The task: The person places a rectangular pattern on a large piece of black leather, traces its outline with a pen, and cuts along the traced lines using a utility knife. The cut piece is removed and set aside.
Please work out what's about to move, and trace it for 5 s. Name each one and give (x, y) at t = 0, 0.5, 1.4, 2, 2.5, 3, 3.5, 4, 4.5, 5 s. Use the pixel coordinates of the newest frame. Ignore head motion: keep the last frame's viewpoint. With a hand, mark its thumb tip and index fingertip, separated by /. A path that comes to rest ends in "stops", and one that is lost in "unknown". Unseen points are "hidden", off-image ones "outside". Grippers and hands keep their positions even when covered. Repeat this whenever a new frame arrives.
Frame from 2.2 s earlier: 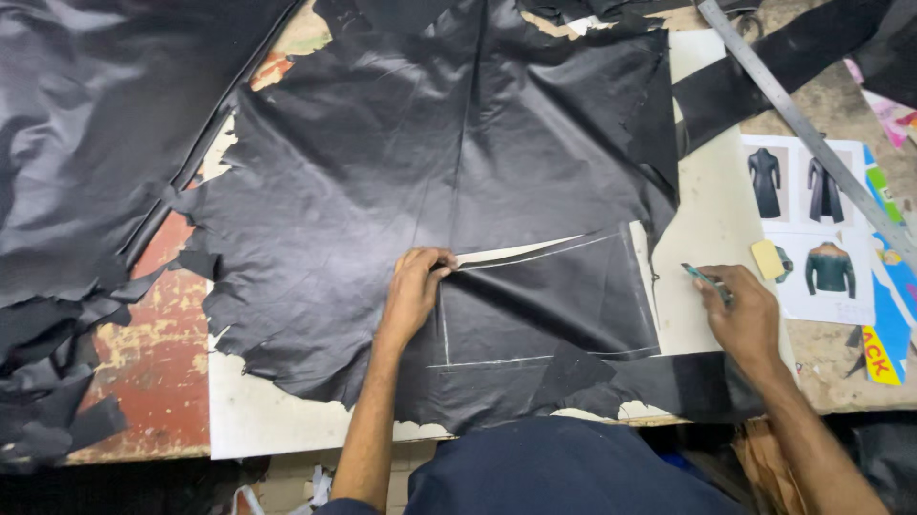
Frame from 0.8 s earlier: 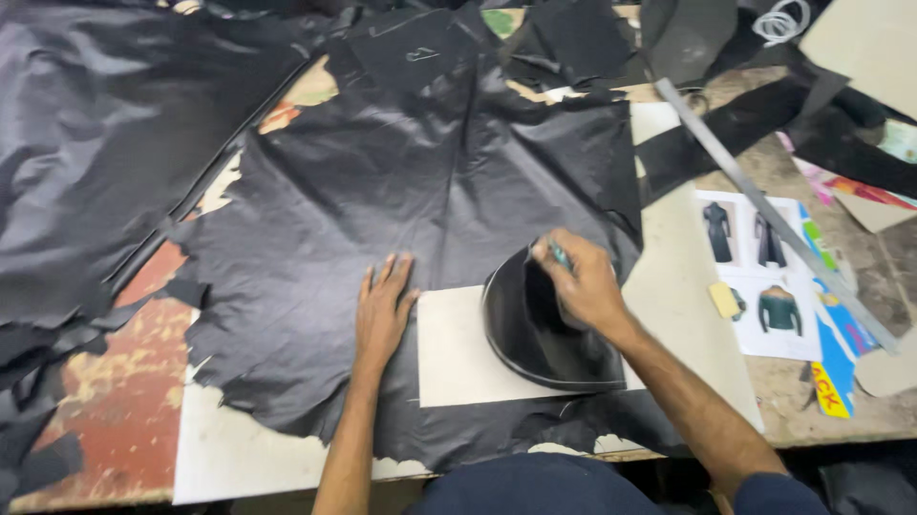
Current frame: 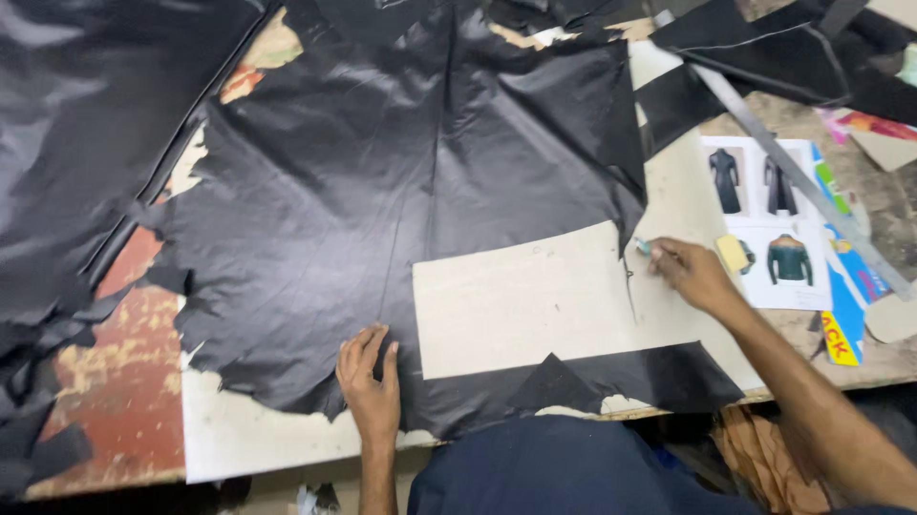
large black leather hide: (408, 193) (425, 182) (425, 196) (413, 186) (407, 178) (391, 263) (411, 325) (412, 328) (403, 322) (409, 305)
teal utility knife: (648, 249) (521, 335) (601, 352) (844, 192) (649, 170) (655, 322) (646, 362) (648, 386) (700, 350) (754, 312)
ragged black leather strip: (587, 381) (584, 399) (587, 424) (741, 272) (888, 41) stops
left hand: (396, 348)/(385, 330) (379, 424)/(336, 433) (388, 461)/(363, 467) (371, 440)/(363, 440) (270, 347)/(240, 358) (156, 490)/(124, 508) outside (497, 339)/(447, 306) (590, 390)/(612, 332) (430, 170)/(399, 125)
right hand: (652, 253)/(645, 251) (489, 380)/(462, 379) (531, 381)/(529, 362) (843, 226)/(843, 224) (638, 170)/(657, 168) (644, 289)/(641, 290) (633, 358)/(639, 356) (629, 392)/(656, 358) (721, 314)/(760, 286) (522, 294)/(493, 249)

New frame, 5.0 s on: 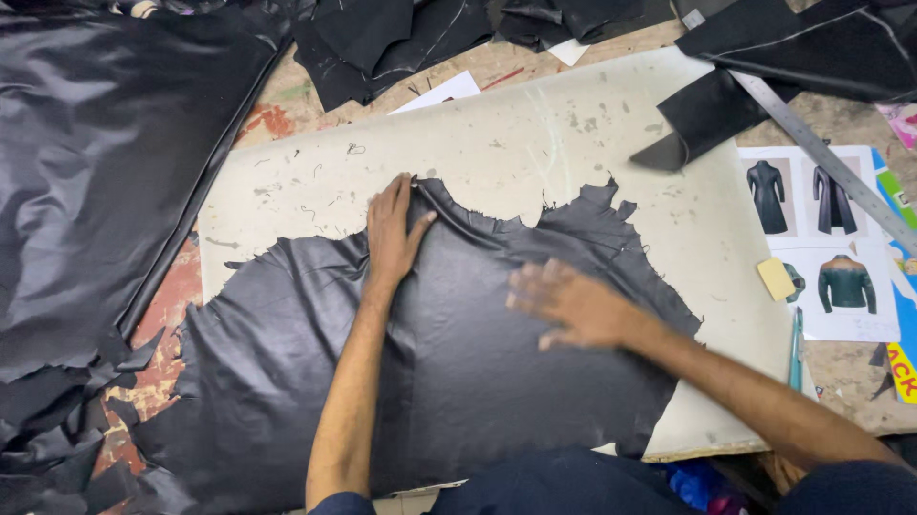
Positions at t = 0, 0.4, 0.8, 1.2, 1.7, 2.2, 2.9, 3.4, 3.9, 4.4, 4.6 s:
rectangular black leather panel with chalk lines: (817, 40) (817, 40) (817, 40) (817, 40) (817, 40) (868, 19) (843, 394) (603, 366) (565, 364) (556, 355) (548, 345)
left hand: (440, 212)/(406, 168) (444, 212)/(448, 186) (436, 221)/(438, 183) (514, 264)/(504, 214) (685, 382)/(646, 333) (806, 437)/(784, 401) (840, 431)/(793, 392) (592, 429)/(548, 394) (530, 417)/(517, 378) (512, 401)/(499, 348) (504, 383)/(490, 334)
right hand: (539, 345)/(507, 295) (514, 310)/(520, 251) (566, 363)/(574, 306) (648, 337)/(673, 289) (880, 240)/(891, 198) outside (886, 483)/(865, 466) (609, 332)/(592, 304) (584, 423)/(574, 384) (571, 412)/(563, 373) (561, 401)/(555, 363)

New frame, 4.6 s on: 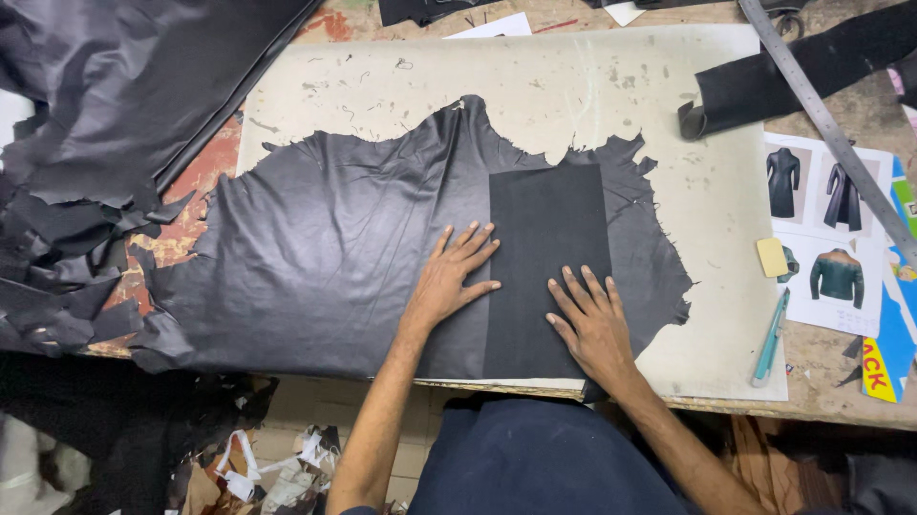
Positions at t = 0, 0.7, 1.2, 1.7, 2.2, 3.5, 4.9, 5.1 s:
rectangular black leather panel with chalk lines: (547, 272) (545, 271) (548, 271) (550, 269) (547, 265) (549, 290) (515, 312) (515, 311)
left hand: (500, 288)/(497, 242) (497, 286)/(495, 240) (500, 291)/(496, 242) (500, 291)/(496, 244) (528, 212)/(526, 173) (548, 206)/(550, 195) (418, 295)/(411, 291) (420, 322)/(412, 319)
right hand: (548, 318)/(550, 282) (635, 376)/(613, 354) (644, 375)/(620, 353) (651, 382)/(621, 354) (569, 350)/(565, 318) (565, 354)/(555, 313) (594, 339)/(600, 311) (599, 328)/(601, 296)

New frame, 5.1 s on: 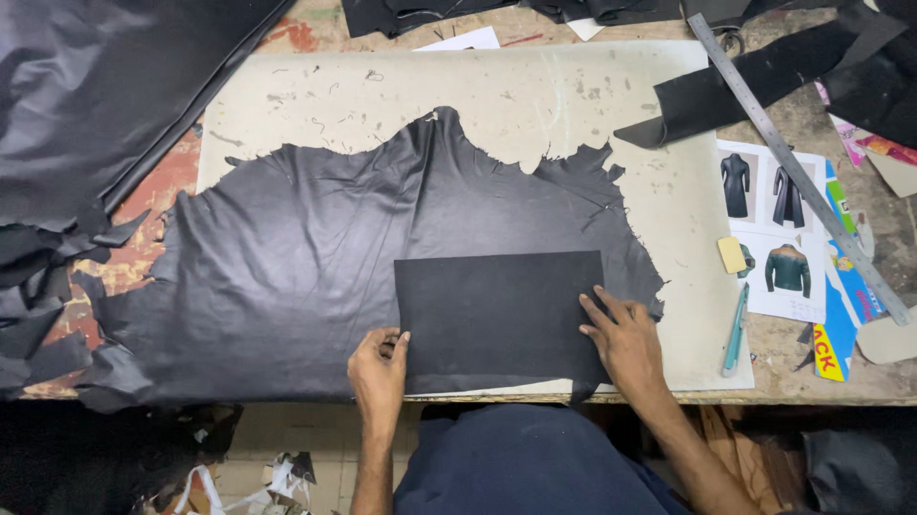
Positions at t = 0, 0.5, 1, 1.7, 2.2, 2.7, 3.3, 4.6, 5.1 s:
rectangular black leather panel with chalk lines: (499, 318) (501, 313) (501, 313) (496, 316) (498, 316) (497, 318) (513, 300) (527, 287) (497, 300)
left hand: (405, 335)/(397, 333) (404, 336)/(394, 333) (400, 338)/(390, 335) (401, 336)/(391, 331) (403, 345)/(391, 316) (396, 336)/(388, 320) (502, 317)/(521, 283) (476, 340)/(473, 299) (449, 337)/(447, 300)
right hand: (583, 330)/(583, 299) (589, 331)/(584, 304) (585, 338)/(581, 313) (590, 324)/(606, 320) (592, 332)/(592, 294) (592, 335)/(588, 310) (615, 267)/(592, 249) (526, 316)/(519, 273) (498, 347)/(509, 303)

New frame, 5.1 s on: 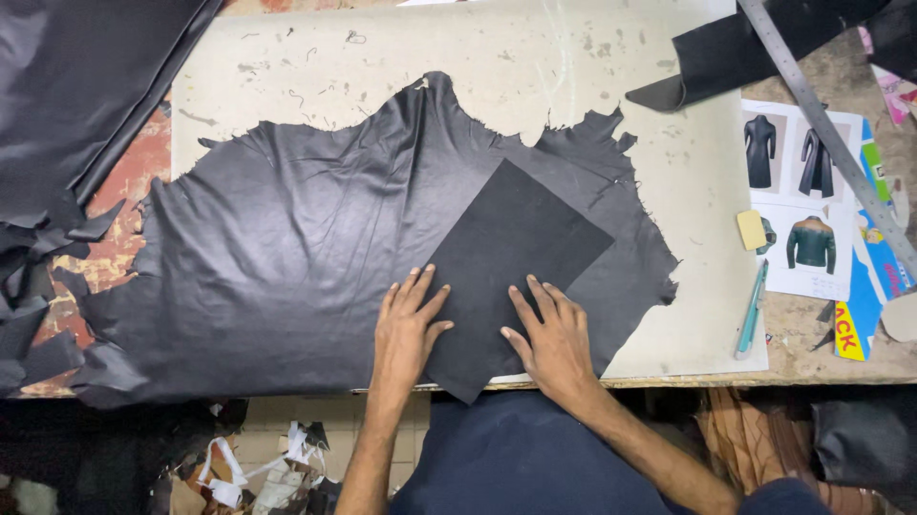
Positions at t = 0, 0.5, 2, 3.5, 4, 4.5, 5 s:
rectangular black leather panel with chalk lines: (502, 279) (537, 266) (813, 154) stops
long black leather panel: hidden outside hidden (510, 297) (508, 292) (479, 195) (510, 11)
left hand: (451, 326)/(448, 287) (507, 297)/(505, 256) (320, 189)/(303, 163) (427, 338)/(401, 325) (409, 353)/(365, 325) (358, 240)/(328, 213) (318, 203)/(281, 160)
right hand: (504, 334)/(514, 289) (577, 257)/(576, 251) outside (594, 291)/(614, 238) (582, 329)/(585, 295) (513, 232)/(513, 210) (456, 179)/(479, 117)

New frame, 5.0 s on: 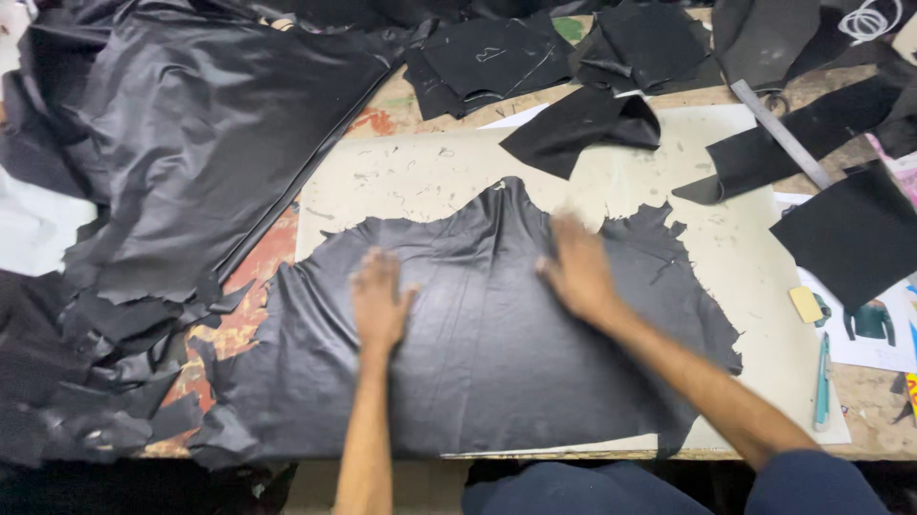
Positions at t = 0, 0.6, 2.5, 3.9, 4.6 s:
large black leather hide: (466, 336) (473, 331) (494, 302) (474, 351) outside
left hand: (419, 286)/(391, 251) (339, 260)/(319, 255) (321, 453)/(325, 447) (356, 484)/(360, 467) (389, 449)/(394, 438)
right hand: (541, 265)/(560, 216) (664, 260)/(696, 245) unknown

